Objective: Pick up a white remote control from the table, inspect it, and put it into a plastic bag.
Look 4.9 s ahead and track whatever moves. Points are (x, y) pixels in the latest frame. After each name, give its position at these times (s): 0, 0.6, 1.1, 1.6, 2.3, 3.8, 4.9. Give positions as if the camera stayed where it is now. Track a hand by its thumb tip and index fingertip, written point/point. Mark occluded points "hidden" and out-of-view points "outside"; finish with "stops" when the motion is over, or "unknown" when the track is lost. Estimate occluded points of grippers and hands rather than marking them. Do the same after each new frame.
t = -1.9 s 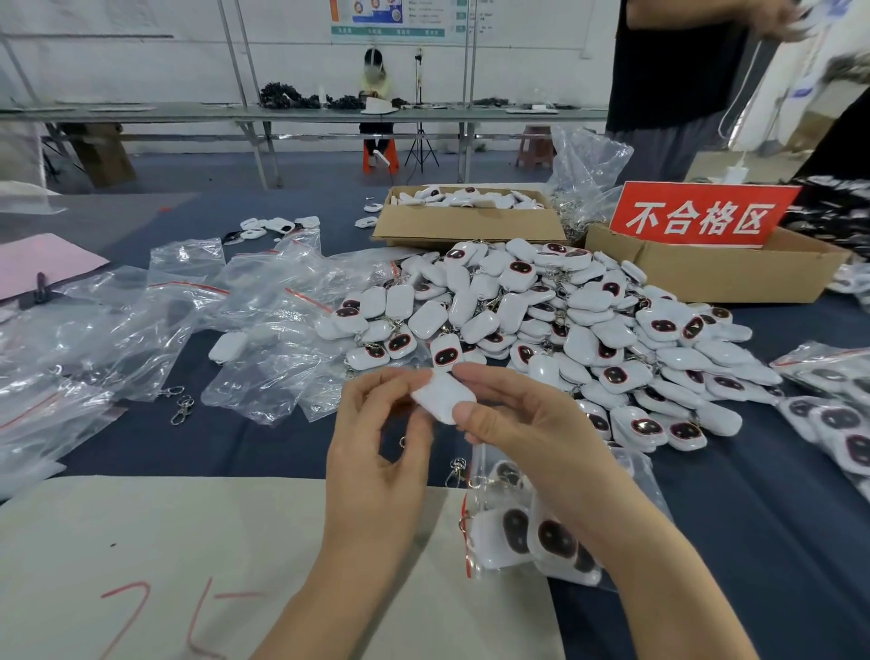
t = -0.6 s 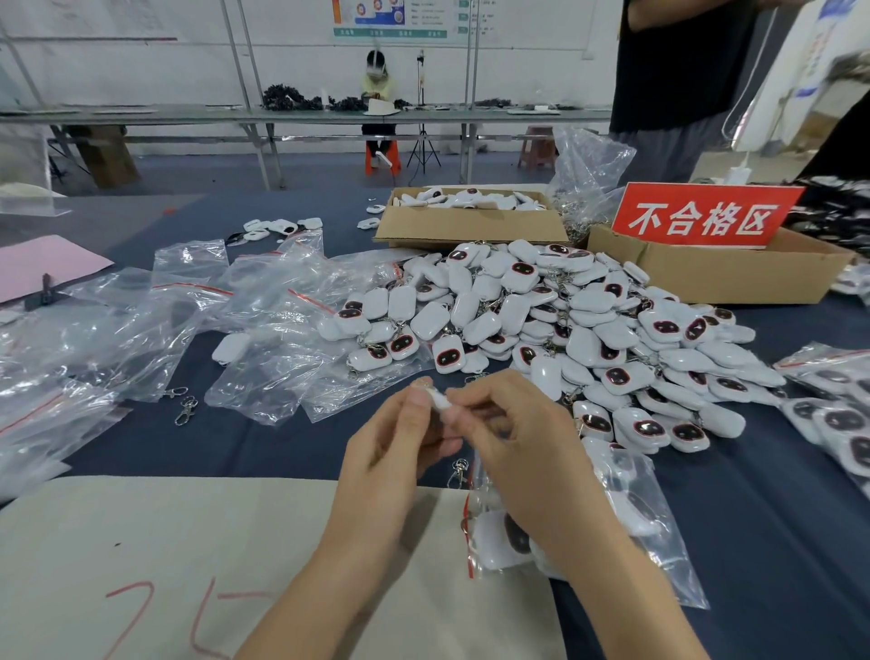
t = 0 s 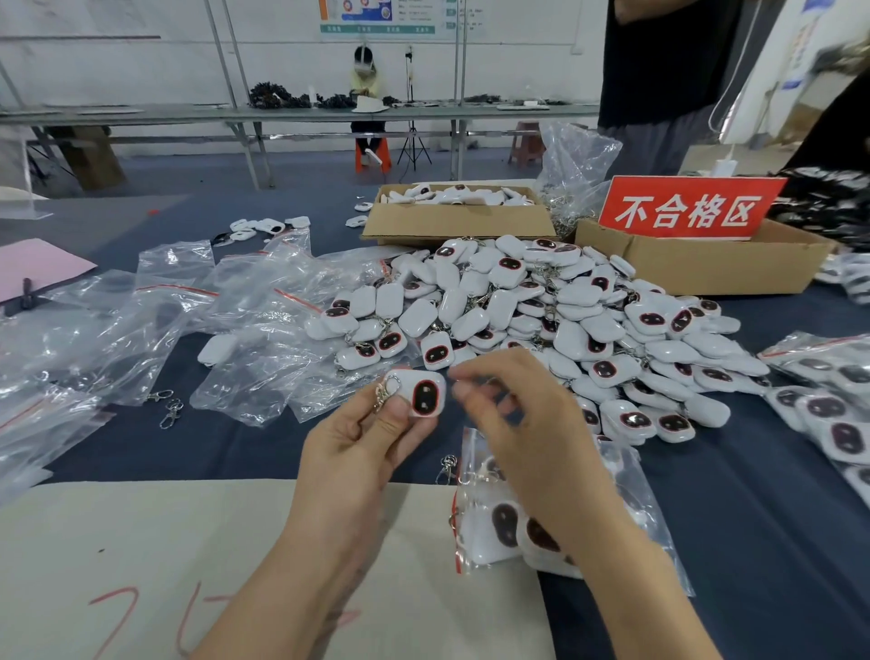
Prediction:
white keychain remote control: (416, 393) (436, 450) (491, 486) (516, 511) stops
white keychain remote control: (357, 355) (357, 355) (357, 355) (357, 355) (357, 355) (334, 347) (433, 397)
left hand: (404, 401)/(417, 380) (432, 430)/(431, 418) (472, 443)/(474, 466) (447, 431)/(466, 417) (388, 392)/(366, 358) (331, 343)/(334, 328) (419, 390)/(437, 385)
right hand: (455, 387)/(446, 381) (476, 416)/(461, 412) (472, 419)/(467, 434) (473, 411)/(458, 411) (653, 339)/(647, 325) (582, 322)/(560, 308) (448, 394)/(437, 365)

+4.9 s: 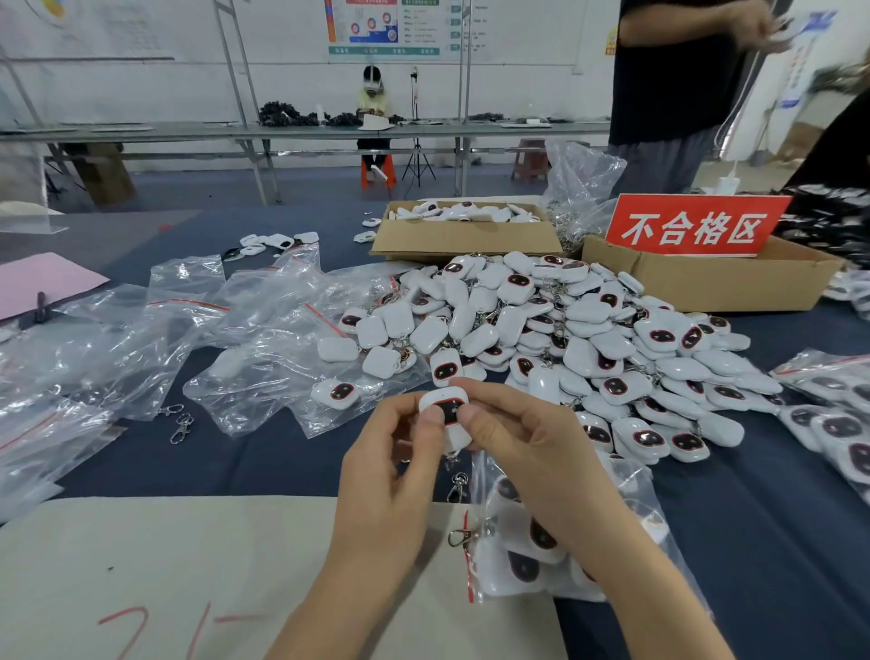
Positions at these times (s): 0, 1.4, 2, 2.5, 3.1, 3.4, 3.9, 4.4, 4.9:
white keychain remote control: (447, 415) (447, 421) (450, 416) (442, 412) (455, 416) (438, 420) (450, 412) (444, 418) (426, 436)
left hand: (433, 408)/(450, 403) (438, 412)/(453, 408) (457, 430)/(462, 397) (430, 422)/(444, 401) (436, 432)/(442, 428) (405, 428)/(428, 414) (462, 432)/(446, 374) (446, 418)/(445, 407) (423, 437)/(419, 417)
right hand: (461, 412)/(451, 383) (459, 408)/(450, 395) (465, 404)/(453, 391) (454, 429)/(443, 392) (461, 440)/(462, 410) (450, 429)/(448, 407) (463, 406)/(460, 378) (461, 410)/(459, 399) (506, 390)/(494, 385)

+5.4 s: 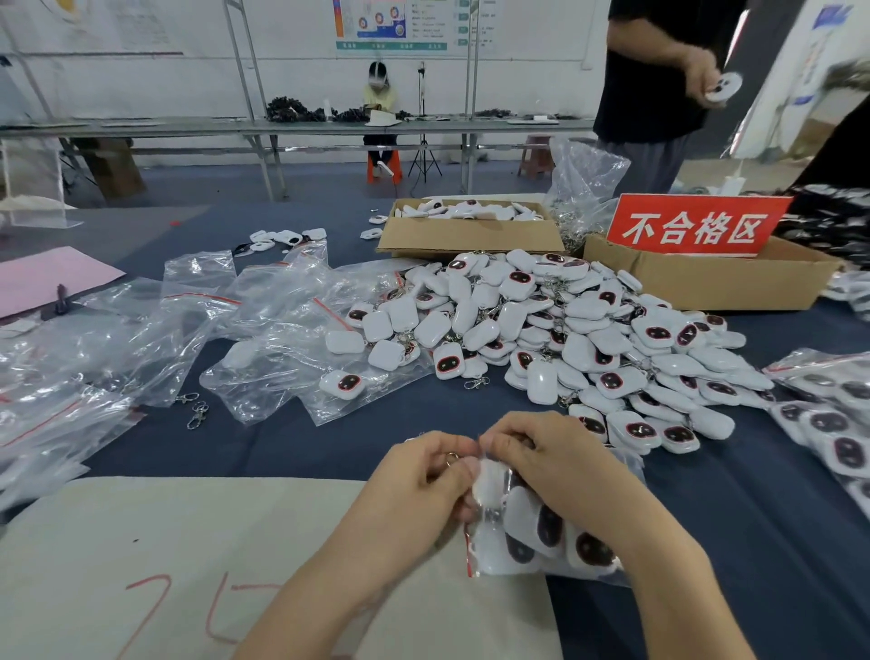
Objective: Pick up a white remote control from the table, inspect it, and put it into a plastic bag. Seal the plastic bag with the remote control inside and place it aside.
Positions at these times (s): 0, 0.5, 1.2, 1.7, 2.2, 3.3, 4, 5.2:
clear zip bag of remotes: (555, 520) (575, 402) (538, 545) (457, 494) (465, 469) (458, 479) stops
left hand: (472, 462)/(482, 452) (456, 337)/(472, 280) (426, 380)/(461, 407) (394, 372)/(415, 372) (473, 383)/(478, 387) (476, 387)/(471, 400) (466, 391)/(458, 404) (431, 391)/(423, 406)
right hand: (483, 434)/(477, 449) (613, 299)/(580, 315) (605, 354)/(564, 368) (511, 363)/(490, 370) (497, 375)/(481, 381) (479, 393)/(472, 389) (472, 393)/(462, 395) (497, 389)/(489, 391)

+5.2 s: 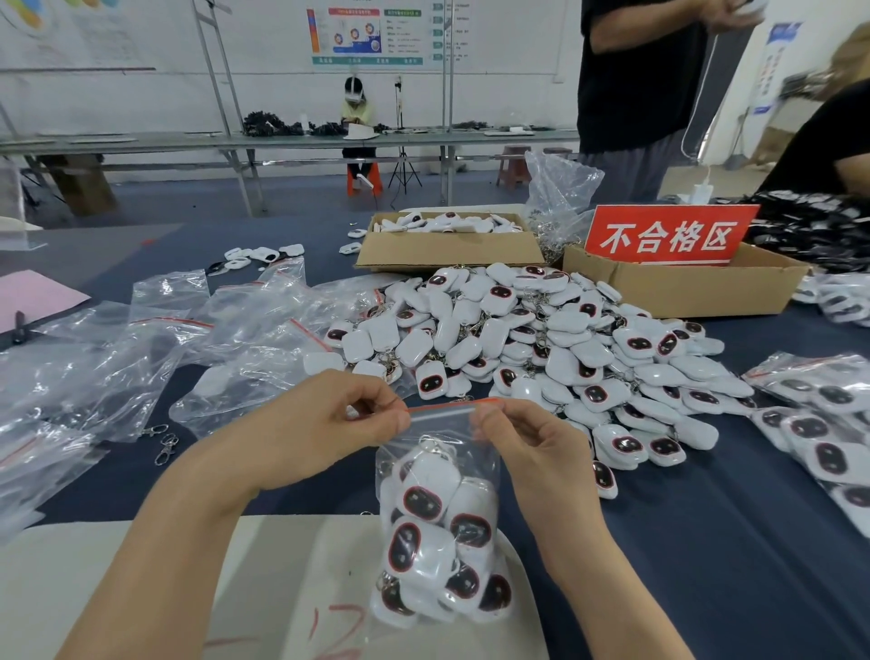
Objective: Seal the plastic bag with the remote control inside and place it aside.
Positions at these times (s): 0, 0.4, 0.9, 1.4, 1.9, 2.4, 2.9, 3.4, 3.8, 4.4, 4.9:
clear zip bag of remotes: (442, 517) (439, 514) (432, 452) (423, 404) (415, 386) (380, 360) (460, 400) (501, 432) (614, 442) (867, 322) (790, 353)
left hand: (412, 416)/(405, 433) (394, 407)/(378, 425) (404, 341)/(395, 362) (409, 277)/(419, 311) (382, 269)/(411, 290) (292, 228)/(330, 252) (409, 293)/(436, 314) (495, 368)/(480, 366) (666, 403)/(624, 397) outside (521, 437)/(544, 424)
right hand: (481, 411)/(473, 413) (489, 405)/(478, 409) (510, 374)/(501, 359) (421, 312)/(423, 323) (421, 306)/(431, 314) (501, 334)/(493, 341) (518, 330)/(480, 345) (569, 341)/(538, 351) (792, 337)/(748, 347) outside (527, 412)/(520, 362)

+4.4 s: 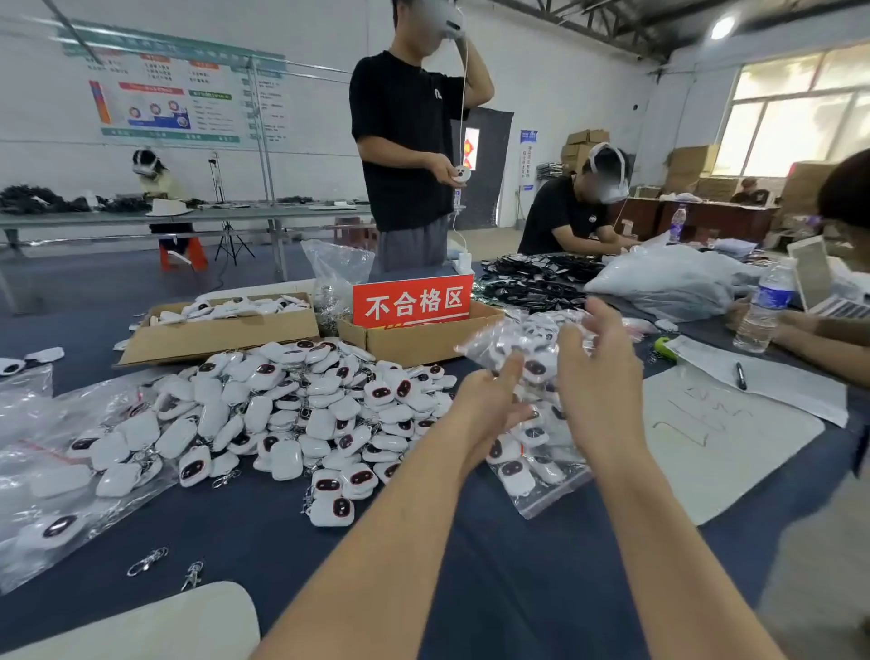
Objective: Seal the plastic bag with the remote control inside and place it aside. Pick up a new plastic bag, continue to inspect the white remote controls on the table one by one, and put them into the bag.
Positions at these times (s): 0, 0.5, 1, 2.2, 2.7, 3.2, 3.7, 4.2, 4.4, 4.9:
clear zip bag of remotes: (523, 348) (496, 375) stops
empty clear zip bag: outside outside outside outside (50, 548) (233, 580) (253, 593) (244, 627) stops
left hand: (526, 355)/(522, 379) (238, 500)/(259, 483) outside outside (177, 578)/(202, 547) (145, 587)/(146, 552) (164, 619)/(162, 589) (140, 553)/(153, 531) (136, 538)/(154, 520) (137, 532)/(156, 513)
right hand: (575, 320)/(590, 290) (230, 478)/(229, 437) outside (168, 519)/(138, 503) (180, 472)/(157, 477) (279, 529)/(271, 531) (349, 483)/(338, 495) (269, 471)/(272, 444) (267, 467)/(291, 439) (283, 457)/(276, 464)

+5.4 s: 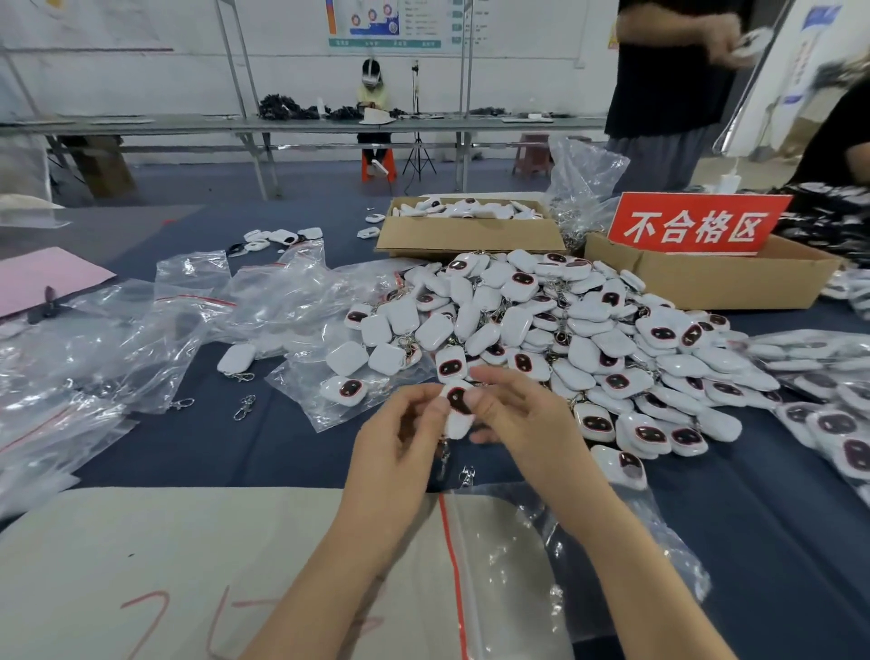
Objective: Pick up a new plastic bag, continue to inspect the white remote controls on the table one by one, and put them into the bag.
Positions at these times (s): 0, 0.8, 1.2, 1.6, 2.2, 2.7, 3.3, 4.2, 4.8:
white keychain remote control: (457, 410) (448, 410) (447, 411) (447, 406) (447, 403) (453, 401) (444, 403) (429, 407) (444, 408)
left hand: (443, 402)/(453, 395) (438, 399)/(450, 400) (438, 402)/(452, 403) (453, 414)/(461, 389) (451, 414)/(455, 384) (438, 405)/(450, 396) (437, 403)/(444, 384) (415, 381)/(426, 371) (436, 394)/(444, 381)
right hand: (467, 395)/(466, 373) (463, 398)/(438, 382) (456, 398)/(438, 391) (462, 393)/(443, 384) (462, 395)/(447, 381) (459, 402)/(451, 394) (462, 401)/(445, 379) (440, 404)/(433, 383) (459, 405)/(455, 392)

